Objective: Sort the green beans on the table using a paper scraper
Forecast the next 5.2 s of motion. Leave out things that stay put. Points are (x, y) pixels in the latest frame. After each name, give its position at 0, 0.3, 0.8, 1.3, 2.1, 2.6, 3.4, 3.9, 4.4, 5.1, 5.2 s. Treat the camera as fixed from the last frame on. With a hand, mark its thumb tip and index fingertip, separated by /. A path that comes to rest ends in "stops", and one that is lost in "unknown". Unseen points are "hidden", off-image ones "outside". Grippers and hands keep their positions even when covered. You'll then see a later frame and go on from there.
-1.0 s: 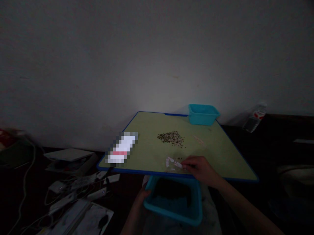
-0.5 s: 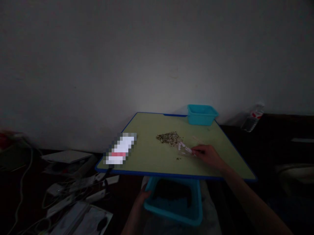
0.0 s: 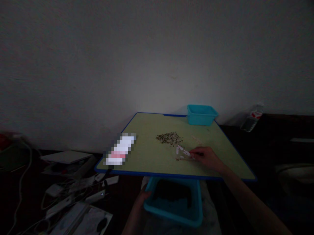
folded paper scraper: (183, 152) (183, 152) (184, 153) (184, 154) (185, 156) (185, 156) (187, 159) (188, 161) (187, 163) (186, 153) (188, 152)
left hand: (149, 189)/(154, 186) (152, 183)/(156, 179) (151, 189)/(157, 183) (150, 189)/(156, 184) (149, 189)/(153, 183) (149, 189)/(155, 184) (153, 185)/(156, 180) (150, 189)/(155, 186) (148, 190)/(155, 187) (151, 190)/(157, 183) (150, 190)/(157, 183)
right hand: (192, 155)/(188, 157) (192, 155)/(188, 157) (193, 156)/(189, 158) (193, 157)/(190, 159) (194, 159)/(191, 162) (194, 159)/(191, 162) (196, 161)/(192, 163) (197, 163)/(194, 166) (197, 166)/(193, 169) (195, 157)/(191, 158) (197, 156)/(193, 157)

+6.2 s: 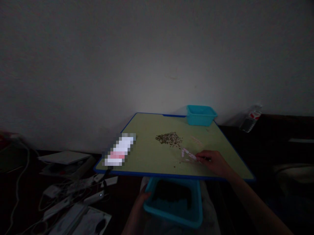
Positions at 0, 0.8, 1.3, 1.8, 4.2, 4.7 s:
folded paper scraper: (188, 155) (182, 160) (183, 161) (193, 148) (177, 146) (177, 144)
left hand: (151, 184)/(154, 180) (150, 190)/(154, 187) (150, 190)/(155, 187) (155, 176)/(158, 172) (152, 188)/(156, 182) (153, 185)/(156, 181)
right hand: (198, 158)/(194, 160) (192, 163)/(188, 166) (194, 164)/(190, 167) (202, 151)/(197, 152) (186, 149)/(182, 150) (185, 148)/(181, 149)

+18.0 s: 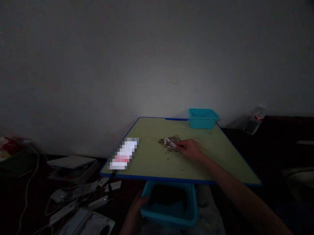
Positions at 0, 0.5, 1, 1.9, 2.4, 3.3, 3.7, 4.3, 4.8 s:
folded paper scraper: (170, 143) (170, 143) (168, 144) (167, 145) (167, 146) (166, 148) stops
right hand: (177, 147)/(173, 146) (177, 147)/(172, 146) (175, 148)/(171, 147) (174, 150)/(170, 149) (174, 150)/(170, 149) (174, 152)/(169, 151) stops

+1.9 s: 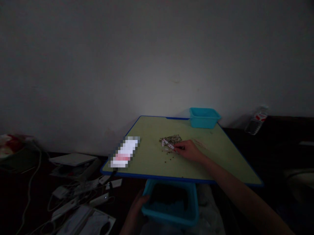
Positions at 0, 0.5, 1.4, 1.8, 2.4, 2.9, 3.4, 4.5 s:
folded paper scraper: (168, 144) (168, 145) (167, 147) (166, 148) (166, 149) (166, 149) (166, 150) (165, 152)

